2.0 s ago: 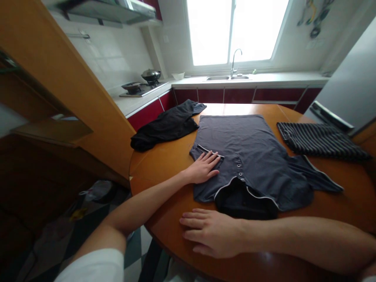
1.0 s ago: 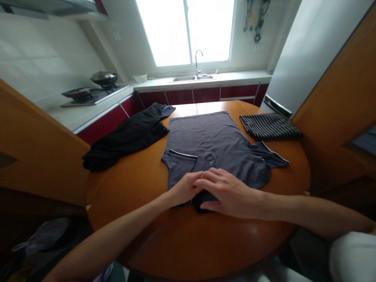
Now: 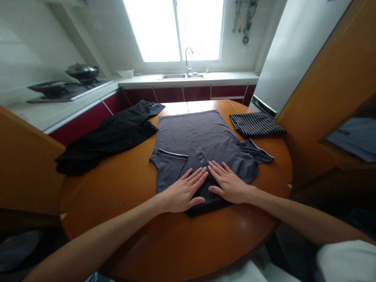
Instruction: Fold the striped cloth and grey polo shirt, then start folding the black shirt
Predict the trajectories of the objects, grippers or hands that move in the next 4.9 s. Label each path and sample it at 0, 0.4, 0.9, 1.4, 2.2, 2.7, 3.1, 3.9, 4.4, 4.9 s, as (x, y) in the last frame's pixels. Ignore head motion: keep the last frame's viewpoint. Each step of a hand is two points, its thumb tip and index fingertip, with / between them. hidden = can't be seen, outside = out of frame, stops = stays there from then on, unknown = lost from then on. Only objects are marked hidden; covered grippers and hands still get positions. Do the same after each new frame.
left hand: (205, 201)/(210, 174) (202, 195)/(209, 173) (250, 185)/(250, 180) (251, 183)/(257, 183) (229, 150)/(231, 145) (225, 154)/(226, 141) (225, 153)/(220, 137) (233, 163)/(236, 154) (225, 152)/(229, 148) (216, 150)/(222, 146)
right hand: (209, 188)/(206, 169) (241, 151)/(238, 143) (261, 154)/(263, 153) (265, 146)/(264, 146) (238, 133)/(235, 133) (238, 139)/(234, 136) (240, 137)/(237, 137) (232, 140)/(232, 139) (246, 129)/(242, 128) (243, 135)/(239, 135)

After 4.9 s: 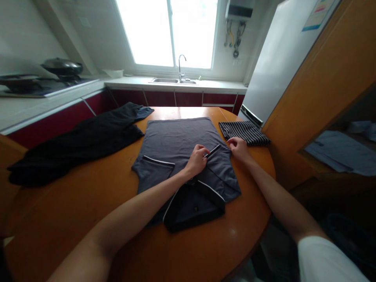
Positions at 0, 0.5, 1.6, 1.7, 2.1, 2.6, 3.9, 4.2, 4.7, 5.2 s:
left hand: (204, 158)/(211, 155) (207, 162)/(213, 162) (214, 162)/(217, 157) (214, 163)/(217, 157) (215, 164)/(217, 158) (200, 130)/(203, 126) (167, 166)/(169, 156) (172, 170)/(172, 159) (165, 164)/(161, 154) (169, 166)/(164, 155)
right hand: (231, 143)/(227, 143) (225, 147)/(223, 147) (227, 149)/(229, 151) (227, 149)/(229, 152) (229, 148)/(230, 150) (229, 143)/(224, 143) (206, 162)/(202, 152) (207, 156)/(206, 146) (206, 157)/(208, 148) (210, 154)/(213, 145)

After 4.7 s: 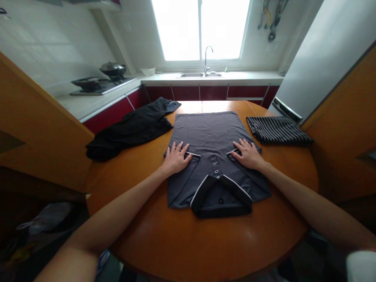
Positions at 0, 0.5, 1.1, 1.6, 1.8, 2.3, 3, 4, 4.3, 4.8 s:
left hand: (192, 154)/(188, 144) (195, 156)/(190, 145) (197, 159)/(195, 148) unknown

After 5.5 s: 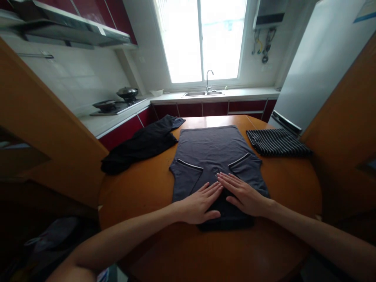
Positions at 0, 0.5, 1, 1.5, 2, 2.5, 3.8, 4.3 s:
grey polo shirt: (215, 164) (215, 164) (215, 164) (215, 166) (216, 175) (214, 164) (216, 175) (217, 175)
left hand: (220, 218)/(225, 188) (206, 239)/(216, 203) (195, 215)/(210, 201) (195, 215)/(210, 203) (192, 231)/(205, 222) (198, 185)/(190, 189) (192, 214)/(194, 213) (181, 229)/(180, 223)
right hand: (227, 200)/(217, 180) (245, 230)/(230, 203) (249, 225)/(236, 206) (254, 212)/(240, 207) (257, 230)/(241, 227) (239, 186)/(238, 187) (248, 211)/(241, 201) (254, 221)/(252, 218)

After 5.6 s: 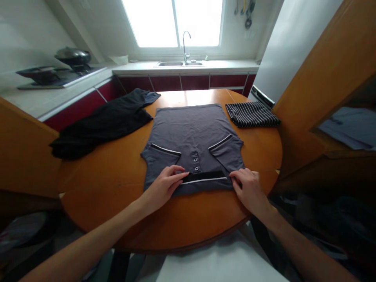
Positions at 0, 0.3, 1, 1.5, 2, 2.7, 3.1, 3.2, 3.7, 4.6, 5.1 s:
grey polo shirt: (194, 146) (193, 148) (193, 148) (193, 148) (193, 148) (193, 148) (193, 148) (194, 148) (193, 151) (192, 138) (192, 135)
left hand: (180, 179)/(190, 174) (196, 201)/(203, 177) (189, 180)/(193, 175) (189, 173)/(189, 175) (195, 200)/(200, 174) (145, 202)/(171, 188) (152, 199)/(170, 194) (152, 200)/(168, 196) (148, 202)/(159, 198) (166, 136)/(163, 141) (166, 132)/(163, 135)
right hand: (234, 177)/(229, 177) (208, 190)/(200, 171) (210, 185)/(204, 172) (206, 188)/(200, 173) (206, 190)/(199, 173) (247, 183)/(226, 177) (242, 184)/(228, 183) (242, 183)/(229, 183) (245, 184)/(236, 183) (216, 132)/(217, 133) (214, 128)/(214, 130)

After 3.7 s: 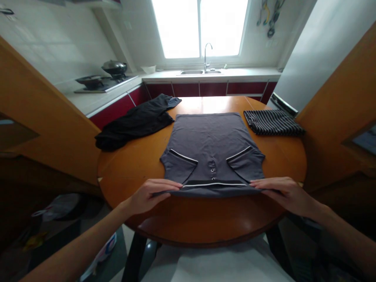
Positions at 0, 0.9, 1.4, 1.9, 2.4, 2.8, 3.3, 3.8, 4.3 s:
grey polo shirt: (211, 153) (210, 140) (209, 138) stops
left hand: (170, 194)/(179, 191) (187, 137)/(184, 141) (186, 133)/(183, 136) (185, 134)/(183, 130) (199, 146)/(198, 136) (198, 142)/(199, 132) (200, 144)/(201, 135) (179, 134)/(179, 135) (185, 134)/(186, 130)
right hand: (263, 190)/(254, 189) (234, 137)/(235, 138) (231, 133)/(231, 134) (233, 130)/(234, 131) (215, 145)/(218, 135) (223, 137)/(226, 129) (226, 135)/(227, 131) (236, 132)/(237, 133) (234, 129)/(235, 127)

